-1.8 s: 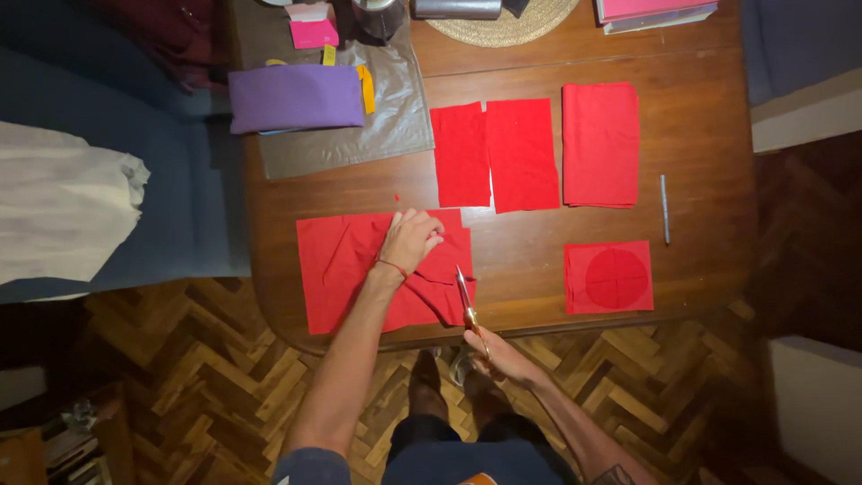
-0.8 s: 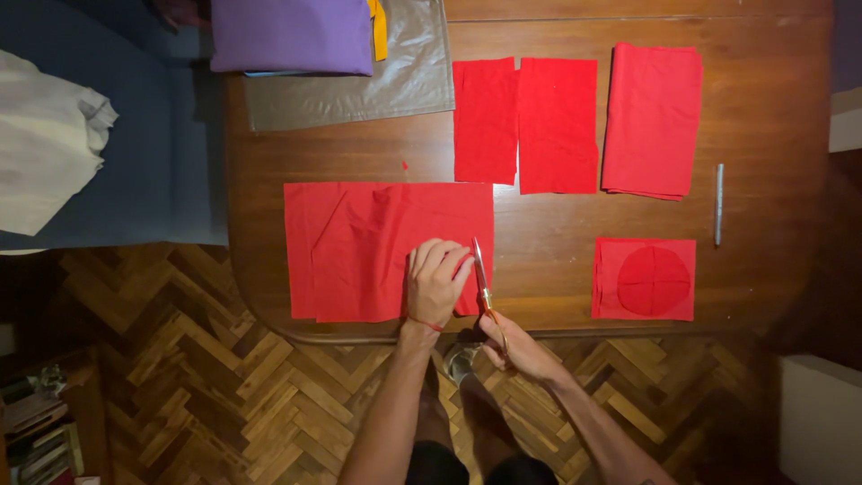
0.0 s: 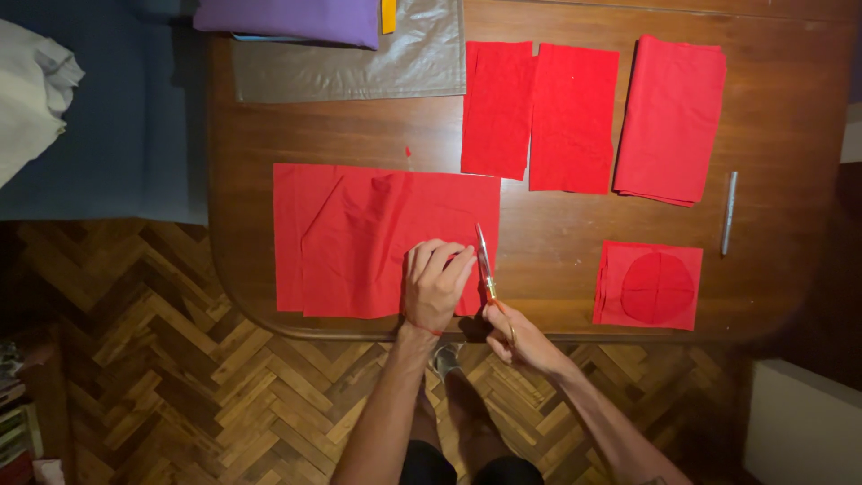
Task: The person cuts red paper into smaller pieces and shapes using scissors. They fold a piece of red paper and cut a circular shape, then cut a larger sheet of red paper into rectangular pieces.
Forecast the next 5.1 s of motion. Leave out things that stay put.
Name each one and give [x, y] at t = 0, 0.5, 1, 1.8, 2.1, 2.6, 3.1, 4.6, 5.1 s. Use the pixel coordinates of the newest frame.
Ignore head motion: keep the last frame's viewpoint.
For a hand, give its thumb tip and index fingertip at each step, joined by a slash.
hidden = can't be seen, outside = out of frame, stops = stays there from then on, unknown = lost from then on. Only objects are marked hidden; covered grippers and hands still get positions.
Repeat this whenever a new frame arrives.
gold-handled scissors: [490, 288] [488, 293] [493, 288] [505, 276] [508, 272] [509, 281] [479, 321] stops
large red sheet with traced circles: [385, 242] [385, 243] [384, 241] [382, 238] [382, 238] [380, 236] [380, 221] stops
left hand: [474, 256]/[472, 248] [470, 256]/[471, 252] [471, 255]/[472, 251] [470, 254]/[473, 248] [470, 253]/[473, 248] [465, 262]/[470, 255] [455, 289]/[451, 280] [451, 297]/[450, 286] [446, 300]/[448, 291]
right hand: [487, 307]/[483, 322] [484, 316]/[483, 333] [485, 311]/[490, 327] [504, 301]/[513, 315] [506, 298]/[516, 310] [508, 309]/[518, 322] [470, 345]/[478, 360] [483, 337]/[485, 353] [482, 343]/[484, 357]

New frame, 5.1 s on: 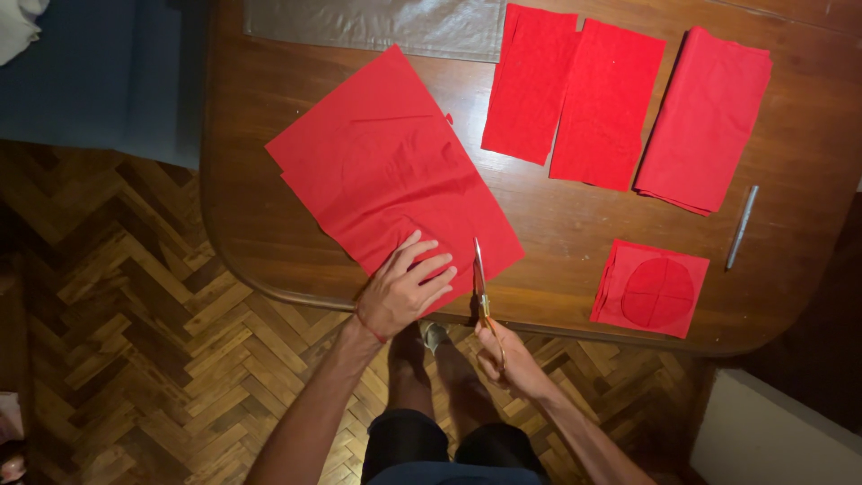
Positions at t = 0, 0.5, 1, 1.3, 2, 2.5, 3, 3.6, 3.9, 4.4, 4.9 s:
gold-handled scissors: [483, 304] [484, 305] [483, 305] [483, 306] [483, 308] [477, 309] [480, 304] [462, 322] [463, 319] [465, 315] [467, 310]
large red sheet with traced circles: [396, 187] [399, 187] [401, 188] [403, 189] [405, 190] [405, 190] [407, 190] [414, 192] stops
left hand: [451, 281]/[454, 272] [447, 283]/[448, 276] [442, 284]/[446, 279] [440, 287]/[443, 281] [435, 292]/[437, 284] [424, 292]/[422, 290] [442, 297]/[454, 287] [439, 306]/[438, 292] [432, 303]/[440, 287] stops
right hand: [479, 328]/[478, 342] [479, 330]/[479, 343] [474, 330]/[481, 346] [478, 332]/[483, 344] [475, 336]/[485, 350] [470, 337]/[479, 351] [476, 333]/[486, 344] [458, 346]/[461, 360] [462, 344]/[461, 359] [461, 343]/[468, 356] [464, 334]/[468, 348]

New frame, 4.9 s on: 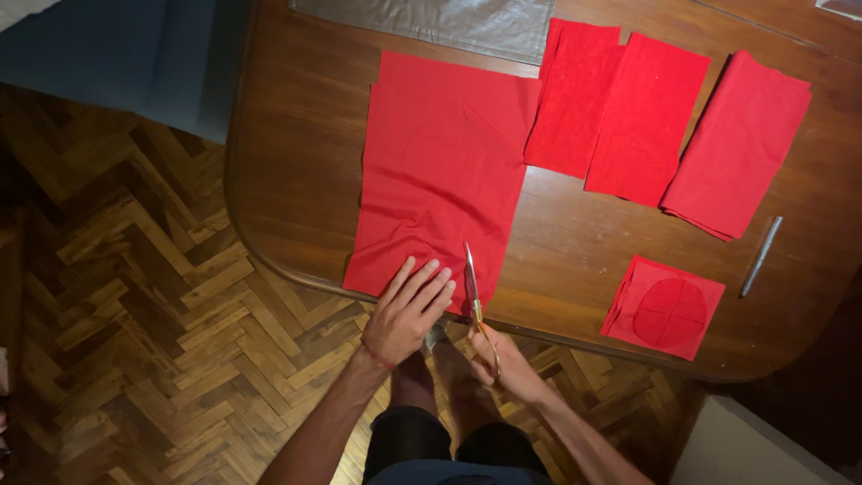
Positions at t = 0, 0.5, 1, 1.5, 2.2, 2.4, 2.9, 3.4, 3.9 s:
gold-handled scissors: [477, 310] [482, 304] [479, 307] [447, 313] [452, 309] [455, 304] stops
left hand: [441, 298]/[454, 285] [445, 297]/[453, 284] [436, 301]/[448, 286] [425, 299]/[422, 275] [423, 299]/[424, 280] [424, 298]/[425, 280] [421, 299]/[420, 281] [413, 299]/[417, 282] [406, 301]/[407, 283]
right hand: [473, 333]/[473, 348] [476, 334]/[484, 344] [475, 338]/[483, 348] [440, 339]/[445, 354] [443, 338]/[449, 349] [448, 333]/[460, 344] [448, 332]/[459, 342] [450, 329]/[458, 340] [450, 327]/[453, 340]

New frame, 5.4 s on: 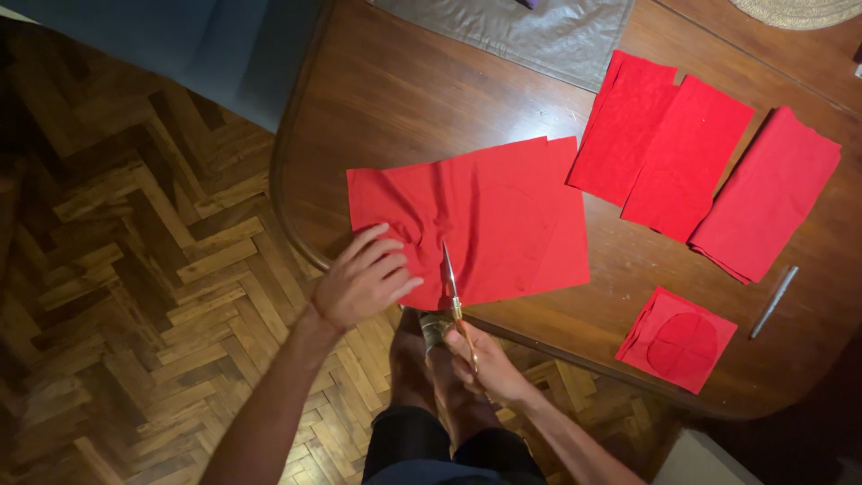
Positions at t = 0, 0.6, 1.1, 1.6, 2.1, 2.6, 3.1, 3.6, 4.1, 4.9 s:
gold-handled scissors: [457, 309] [454, 304] [457, 298] [463, 293] [461, 294] [462, 290] [465, 284] [472, 279] [475, 275] [479, 282]
large red sheet with traced circles: [471, 225] [467, 225] [467, 224] [466, 224] [465, 229] [463, 228] [463, 228] [457, 229] [455, 231] [473, 240]
left hand: [423, 281]/[405, 273] [423, 271]/[417, 249] [423, 269]/[415, 246] [424, 266]/[415, 240] [422, 268]/[418, 241] [420, 269]/[409, 243] [418, 267]/[408, 240] [416, 265]/[405, 239] [412, 267]/[400, 238] [423, 261]/[428, 227]
right hand: [447, 331]/[458, 347] [445, 328]/[446, 342] [448, 324]/[458, 340] [452, 320]/[456, 334] [454, 319]/[457, 338] [453, 317]/[459, 334] [459, 310]/[468, 328] [468, 306]/[475, 320] [473, 304]/[478, 314] [476, 302]/[475, 327]

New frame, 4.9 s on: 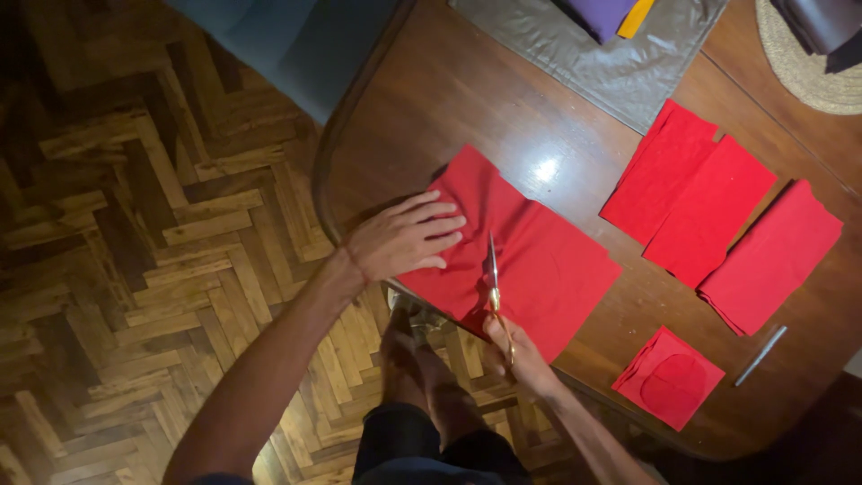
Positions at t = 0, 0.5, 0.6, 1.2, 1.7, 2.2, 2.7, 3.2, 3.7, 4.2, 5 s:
large red sheet with traced circles: [501, 256] [500, 259] [502, 260] [498, 257] [497, 255] [496, 252] [492, 250] [484, 251] [479, 250] stops
left hand: [447, 268]/[459, 235] [482, 270]/[486, 222] [487, 277]/[490, 223] [472, 262]/[473, 216] [473, 261]/[473, 215] [475, 257]/[475, 214] [472, 254]/[474, 211] [466, 256]/[474, 212] [462, 257]/[472, 211] [456, 256]/[470, 212] [460, 261]/[484, 209]
right hand: [489, 316]/[483, 340] [482, 322]/[480, 339] [484, 320]/[483, 338] [479, 321]/[483, 340] [484, 319]/[492, 336] [494, 317]/[494, 334] [500, 311]/[499, 327] [497, 316]/[495, 330] [495, 314]/[494, 326] [496, 310]/[495, 323] [501, 325]/[512, 343]

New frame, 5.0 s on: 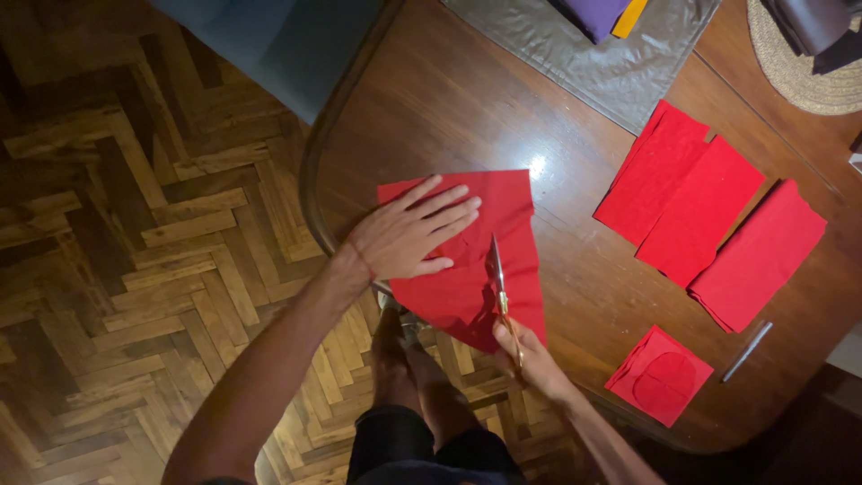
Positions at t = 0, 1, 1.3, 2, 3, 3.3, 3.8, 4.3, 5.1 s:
gold-handled scissors: [502, 300] [502, 305] [502, 303] [507, 296] [516, 312] [503, 320] [508, 314] [507, 313] [516, 305]
large red sheet with traced circles: [467, 255] [474, 256] [473, 255] [473, 254] [483, 260] [485, 258] [477, 257] stops
left hand: [454, 264]/[478, 212] [489, 263]/[496, 210] [488, 261]/[495, 209] [490, 260]/[496, 211] [493, 270]/[516, 224] [493, 277]/[520, 233] [495, 276]/[508, 224] stops
right hand: [495, 327]/[507, 344] [490, 326]/[493, 345] [491, 327]/[494, 346] [497, 318]/[499, 336] [504, 332]/[493, 344] [489, 338]/[480, 351] [495, 332]/[488, 350] [494, 331]/[489, 348] [503, 322]/[504, 344]

